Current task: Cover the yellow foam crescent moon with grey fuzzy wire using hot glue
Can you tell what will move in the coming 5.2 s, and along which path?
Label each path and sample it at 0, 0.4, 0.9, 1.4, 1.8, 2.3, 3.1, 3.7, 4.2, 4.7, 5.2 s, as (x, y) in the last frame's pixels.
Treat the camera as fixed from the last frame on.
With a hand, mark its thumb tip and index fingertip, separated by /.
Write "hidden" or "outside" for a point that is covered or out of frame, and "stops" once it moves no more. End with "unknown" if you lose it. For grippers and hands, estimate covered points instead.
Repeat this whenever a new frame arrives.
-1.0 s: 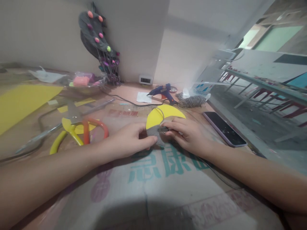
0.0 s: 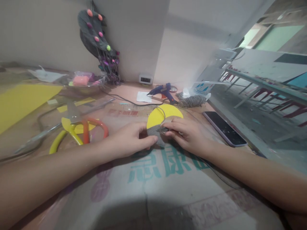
small metal clippers: (164, 130) (167, 131) (180, 135) (175, 136) (176, 131) (166, 129) (165, 131) stops
left hand: (158, 139)/(154, 143) (158, 137)/(151, 144) (158, 136)/(152, 144) (161, 141)/(158, 142) (158, 134)/(155, 140) (151, 133)/(151, 137) (153, 135)/(150, 139) (152, 134)/(151, 138) (153, 135)/(154, 138) (153, 136)/(156, 138) (154, 135)/(151, 139)
right hand: (166, 133)/(160, 130) (170, 135)/(163, 131) (166, 144)/(171, 135) (163, 137)/(164, 142) (168, 138)/(165, 129) (167, 134)/(162, 129) stops

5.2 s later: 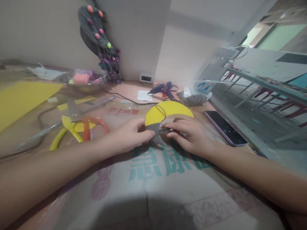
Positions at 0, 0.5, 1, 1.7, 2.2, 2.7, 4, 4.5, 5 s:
yellow foam crescent partly wrapped in grey yarn: (159, 111) (159, 111) (159, 112) (160, 110) (159, 112) (159, 112) (162, 107) (161, 105) (163, 104)
small metal clippers: (166, 130) (165, 131) (166, 132) (166, 130) (166, 131) (165, 131) (179, 146) (183, 145) (181, 147)
left hand: (155, 134)/(152, 138) (155, 135)/(156, 137) (155, 135)/(158, 137) (155, 134)/(153, 138) (155, 134)/(153, 138) (155, 135)/(155, 137) (160, 129)/(157, 136) (160, 133)/(153, 141) (161, 134)/(157, 139)
right hand: (168, 133)/(162, 129) (166, 135)/(161, 130) (167, 134)/(161, 130) (167, 134)/(162, 129) (165, 135)/(161, 130) (166, 134)/(161, 131) (165, 141)/(168, 144) (166, 141)/(166, 143) (165, 142)/(164, 144)

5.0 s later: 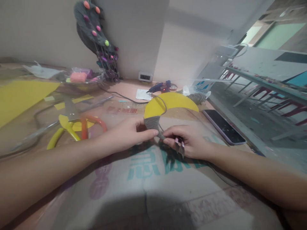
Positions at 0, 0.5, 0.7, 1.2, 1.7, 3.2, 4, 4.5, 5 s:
yellow foam crescent partly wrapped in grey yarn: (161, 103) (161, 104) (151, 117) (172, 124) (166, 116) (160, 137) (158, 148) (159, 150) (163, 151)
small metal clippers: (180, 146) (182, 138) (181, 138) (184, 139) (178, 136) (197, 143) (181, 134) (178, 139) (198, 106)
left hand: (159, 133)/(155, 138) (159, 134)/(160, 134) (156, 131)/(158, 129) (159, 142)/(162, 143) (161, 135)/(156, 142) (154, 122)/(154, 111) (156, 127)/(157, 128) (158, 132)/(159, 127) (158, 128)/(153, 134)
right hand: (163, 141)/(163, 143) (165, 136)/(164, 138) (164, 139)/(163, 139) (164, 137)/(161, 139) (161, 136)/(162, 139) (181, 134)/(182, 137) (163, 136)/(156, 132) (162, 140)/(159, 140) (186, 110)/(180, 111)

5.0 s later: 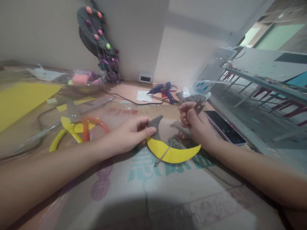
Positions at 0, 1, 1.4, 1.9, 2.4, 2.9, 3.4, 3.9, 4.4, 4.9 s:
yellow foam crescent partly wrapped in grey yarn: (164, 152) (166, 157) (167, 159) (167, 150) (164, 152) stops
small metal clippers: (198, 107) (177, 136) (177, 136) (174, 126) (167, 131) stops
left hand: (158, 129)/(154, 135) (161, 138)/(159, 138) (161, 138)/(157, 140) (159, 130)/(159, 134) (156, 126)/(156, 131) (156, 126)/(157, 131) (160, 134)/(160, 134) (159, 132)/(166, 132) stops
right hand: (186, 112)/(180, 112) (163, 140)/(165, 143) (162, 141)/(165, 143) (171, 136)/(166, 130) (169, 134)/(161, 130) stops

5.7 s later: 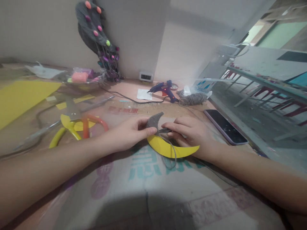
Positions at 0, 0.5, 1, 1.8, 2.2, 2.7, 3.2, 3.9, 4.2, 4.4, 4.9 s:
left hand: (160, 131)/(168, 127) (160, 131)/(167, 127) (160, 129)/(167, 126) (159, 129)/(167, 126) (159, 130)/(167, 127) (160, 130)/(167, 127) (161, 130)/(167, 126) (161, 130)/(166, 127) (160, 129)/(166, 126) (160, 130)/(166, 126) (158, 129)/(160, 134)

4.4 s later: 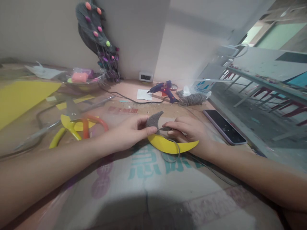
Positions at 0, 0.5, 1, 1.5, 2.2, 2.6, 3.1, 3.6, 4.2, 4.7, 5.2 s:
yellow foam crescent partly wrapped in grey yarn: (163, 145) (166, 148) (165, 149) (165, 150) (166, 147) (166, 147) (164, 142) (162, 135) (165, 132) (161, 136) (165, 134)
small metal clippers: (166, 129) (167, 130) (165, 130) (165, 131) (168, 130) (167, 131) (167, 130) (179, 130) (182, 127) (178, 133) (181, 129)
left hand: (160, 130)/(166, 126) (157, 129)/(160, 134) (158, 130)/(161, 134) (158, 131)/(162, 134) (159, 130)/(161, 134) (161, 129)/(158, 133) (157, 131)/(164, 120) (159, 123)/(161, 119) (158, 129)/(156, 134) (158, 126)/(154, 132) (159, 132)/(161, 130)
right hand: (169, 131)/(164, 128) (169, 133)/(164, 130) (169, 133)/(163, 129) (169, 133)/(163, 129) (169, 134)/(164, 129) (169, 135)/(163, 130) (168, 134)/(161, 126) (165, 131)/(169, 136) (168, 127)/(170, 132) (166, 133)/(168, 138) (168, 127)/(169, 133)

